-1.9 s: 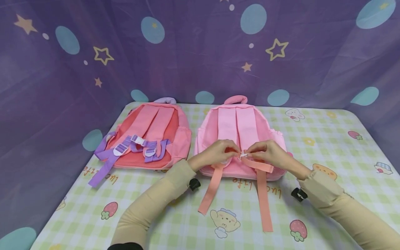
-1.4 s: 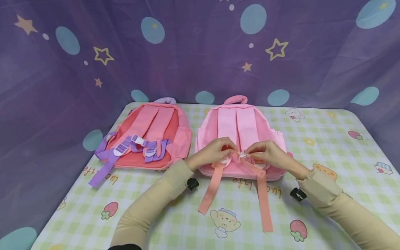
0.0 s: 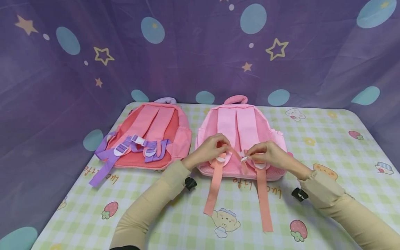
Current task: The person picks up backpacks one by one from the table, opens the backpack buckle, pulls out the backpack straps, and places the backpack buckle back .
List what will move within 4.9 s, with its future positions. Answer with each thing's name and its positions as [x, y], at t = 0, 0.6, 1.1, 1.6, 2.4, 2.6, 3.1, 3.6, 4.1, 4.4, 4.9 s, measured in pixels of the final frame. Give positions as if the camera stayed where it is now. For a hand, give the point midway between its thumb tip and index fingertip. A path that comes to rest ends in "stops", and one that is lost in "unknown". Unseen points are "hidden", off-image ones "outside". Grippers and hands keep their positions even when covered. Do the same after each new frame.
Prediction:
left hand: [226, 147] [225, 146] [223, 145] [223, 145] [224, 146] [224, 146] [224, 145] [221, 147] [215, 155] [212, 160] [210, 162]
right hand: [244, 157] [244, 158] [244, 161] [244, 164] [244, 166] [244, 166] [247, 164] [257, 158] [260, 157] [261, 159] [261, 162]

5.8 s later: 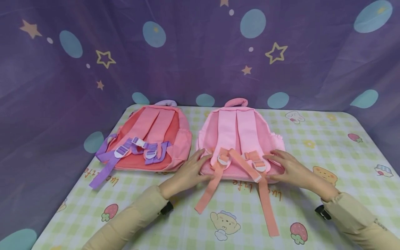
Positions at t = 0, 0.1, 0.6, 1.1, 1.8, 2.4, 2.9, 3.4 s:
light pink backpack with peach straps: [239, 142] [239, 142] [247, 142] [258, 143] [276, 144] [288, 144] [298, 145] [307, 145]
left hand: [208, 166] [209, 166] [217, 167] [229, 168] [248, 167] [261, 167] [272, 168] [281, 169]
right hand: [260, 168] [261, 168] [269, 169] [281, 171] [301, 172] [317, 173] [328, 172] [338, 171]

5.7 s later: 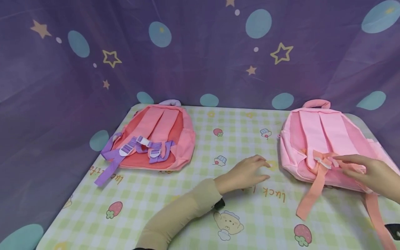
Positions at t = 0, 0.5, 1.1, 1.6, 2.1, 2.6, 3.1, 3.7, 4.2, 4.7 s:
left hand: [266, 172] [241, 167] [211, 161] [186, 158] [165, 156] [145, 153] [129, 151] [117, 151] stops
right hand: [332, 165] [291, 163] [255, 160] [232, 160] [212, 162] [196, 161] [185, 159] [173, 161] [169, 165] [170, 168]

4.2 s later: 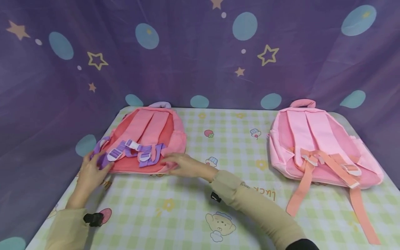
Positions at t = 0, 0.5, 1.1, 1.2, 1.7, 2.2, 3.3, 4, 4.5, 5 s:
coral backpack with purple straps: [143, 140] [144, 141] [150, 142] [151, 142] [160, 143] [167, 143] [187, 143] [198, 144] [207, 145] [216, 145]
left hand: [103, 157] [105, 159] [111, 162] [113, 163] [122, 164] [129, 165] [152, 168] [164, 170] [173, 170] [182, 171]
right hand: [159, 168] [161, 171] [166, 173] [168, 173] [178, 174] [185, 174] [210, 176] [222, 177] [234, 178] [243, 179]

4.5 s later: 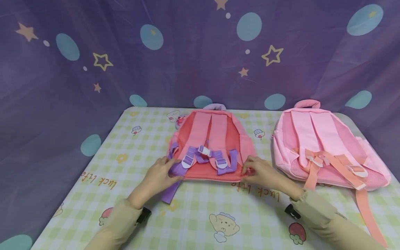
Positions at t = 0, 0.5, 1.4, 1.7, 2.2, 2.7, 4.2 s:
coral backpack with purple straps: [211, 145] [219, 146] [226, 146] stops
left hand: [177, 170] [185, 170] [193, 170] [190, 164] [202, 157] [212, 151] [216, 150]
right hand: [237, 179] [247, 179] [257, 178] [255, 172] [242, 163] [231, 155] [222, 153]

